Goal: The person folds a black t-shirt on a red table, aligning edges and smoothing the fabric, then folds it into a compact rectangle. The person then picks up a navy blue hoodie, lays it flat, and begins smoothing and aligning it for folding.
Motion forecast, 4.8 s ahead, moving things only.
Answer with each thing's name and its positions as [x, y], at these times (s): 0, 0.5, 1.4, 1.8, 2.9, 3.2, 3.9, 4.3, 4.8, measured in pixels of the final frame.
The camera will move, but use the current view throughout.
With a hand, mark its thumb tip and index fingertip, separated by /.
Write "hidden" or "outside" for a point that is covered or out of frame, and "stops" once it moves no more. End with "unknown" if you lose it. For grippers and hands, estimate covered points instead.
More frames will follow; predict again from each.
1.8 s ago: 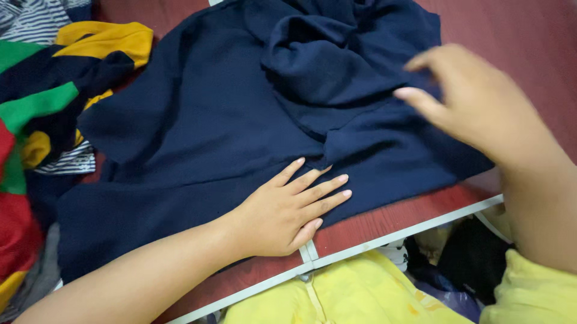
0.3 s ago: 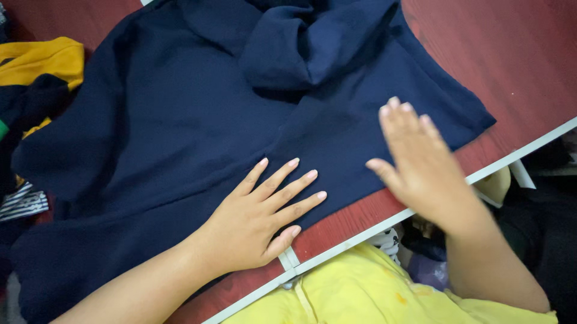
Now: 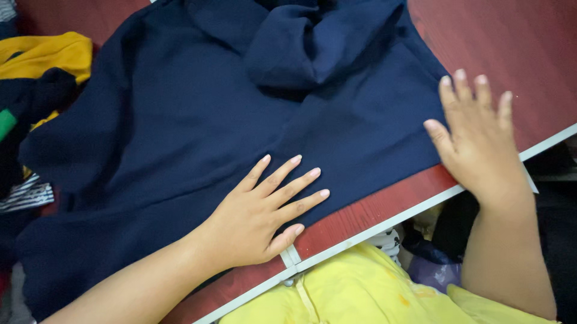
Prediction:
navy blue hoodie: [243, 121] [247, 128] [235, 130] [235, 127] [251, 125] [255, 125] [247, 130] [250, 133] [233, 136]
left hand: [300, 230]/[325, 192] [295, 230]/[320, 193] [290, 248]/[318, 220] [291, 248]/[319, 216] [289, 64]/[286, 28] [227, 7]/outside [212, 136]/[192, 132] [224, 181]/[201, 178] [251, 218]/[252, 193]
right hand: [426, 123]/[450, 80] [353, 172]/[355, 123] [340, 192]/[331, 147] [406, 142]/[420, 98] [460, 144]/[466, 120] [463, 136]/[475, 126] [478, 131]/[498, 117] [461, 115]/[480, 117] [432, 142]/[444, 124]

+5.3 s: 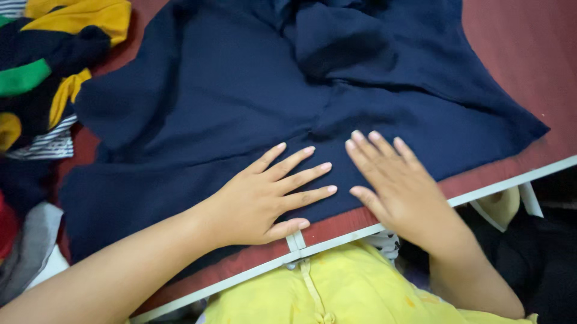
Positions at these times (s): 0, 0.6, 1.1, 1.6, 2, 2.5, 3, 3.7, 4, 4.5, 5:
navy blue hoodie: [284, 112] [287, 107] [302, 102] [301, 109] [299, 105] [295, 98] [300, 102] [295, 105] [293, 105] [292, 102] [291, 109]
left hand: [306, 225]/[332, 189] [310, 226]/[337, 186] outside unknown
right hand: [355, 191]/[352, 145] [453, 143]/[481, 102] [453, 141]/[466, 108] [448, 141]/[457, 106] [450, 141]/[462, 108] [448, 142]/[460, 109] [453, 140]/[461, 111] [431, 98]/[431, 69] [431, 85]/[433, 78] [476, 120]/[477, 113] [505, 139]/[532, 112]

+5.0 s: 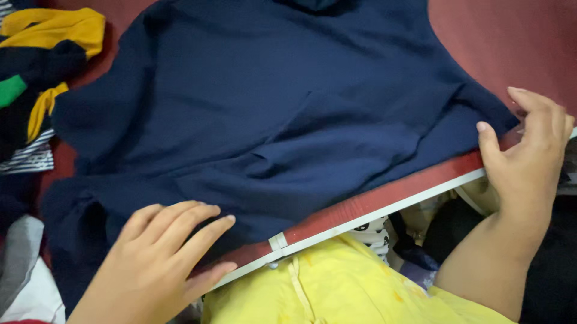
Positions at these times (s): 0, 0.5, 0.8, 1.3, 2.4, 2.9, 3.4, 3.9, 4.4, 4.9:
navy blue hoodie: [266, 117] [272, 116] [274, 117] [268, 115] [273, 115] [273, 113] [271, 112] [260, 117] [238, 125] [234, 121]
left hand: [216, 257]/[216, 221] [142, 213]/[147, 193] [253, 231]/[260, 184] [267, 204]/[280, 186] [289, 179]/[287, 126] [305, 221]/[320, 167] [258, 231]/[267, 179] [216, 223]/[221, 190] [119, 214]/[101, 183] [95, 210]/[88, 184]
right hand: [485, 132]/[508, 104] [509, 143]/[509, 133] [512, 150]/[512, 134] [515, 147]/[511, 138] [368, 161]/[370, 114] [343, 176]/[340, 126] [323, 154]/[317, 104] [261, 164]/[235, 122] [268, 125]/[273, 110] [275, 105]/[283, 98]

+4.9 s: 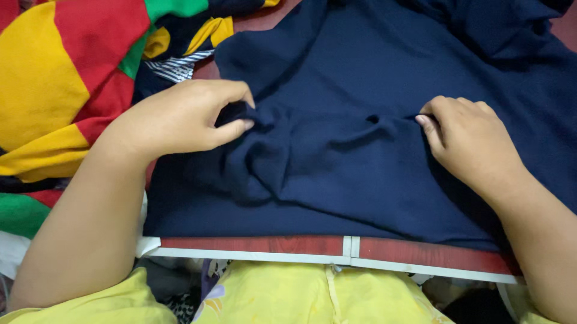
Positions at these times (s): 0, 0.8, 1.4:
left hand: [250, 130]/[250, 107] [260, 141]/[259, 115] [230, 132]/[220, 107]
right hand: [420, 121]/[429, 119] [418, 121]/[430, 119] [392, 148]/[391, 126]

